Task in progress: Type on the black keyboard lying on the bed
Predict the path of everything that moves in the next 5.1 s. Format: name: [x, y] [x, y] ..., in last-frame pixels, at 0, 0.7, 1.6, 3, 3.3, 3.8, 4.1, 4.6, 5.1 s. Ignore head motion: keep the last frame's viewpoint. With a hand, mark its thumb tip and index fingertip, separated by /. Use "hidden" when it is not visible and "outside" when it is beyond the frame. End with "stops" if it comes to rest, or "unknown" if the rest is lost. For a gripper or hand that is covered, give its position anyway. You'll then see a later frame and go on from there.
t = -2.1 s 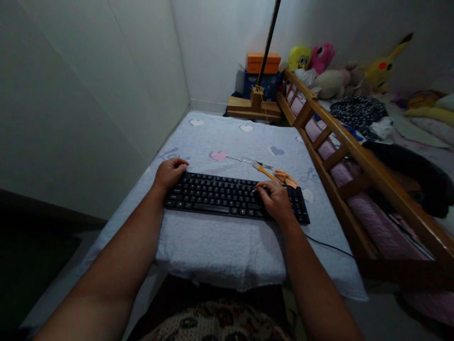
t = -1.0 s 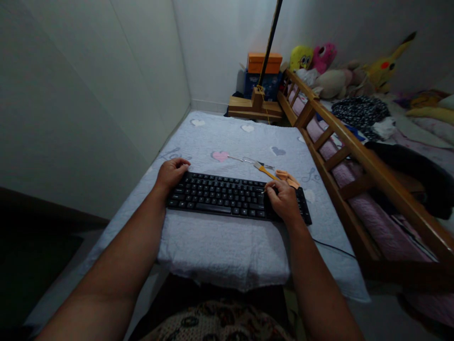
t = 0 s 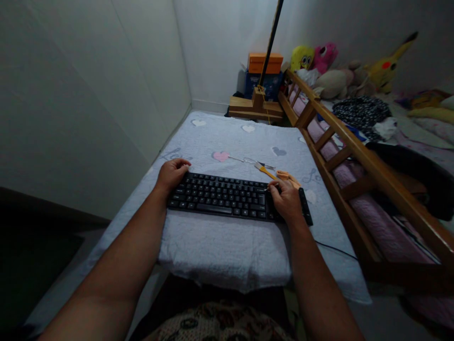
small white cotton swab: [268, 190] [269, 186] [264, 185] [266, 186] [266, 185] [258, 185] stops
right hand: [271, 186]/[268, 188] [270, 184]/[266, 187] [267, 181]/[263, 186] [270, 182]/[266, 187] [269, 181]/[265, 186] [260, 183]/[257, 186] stops

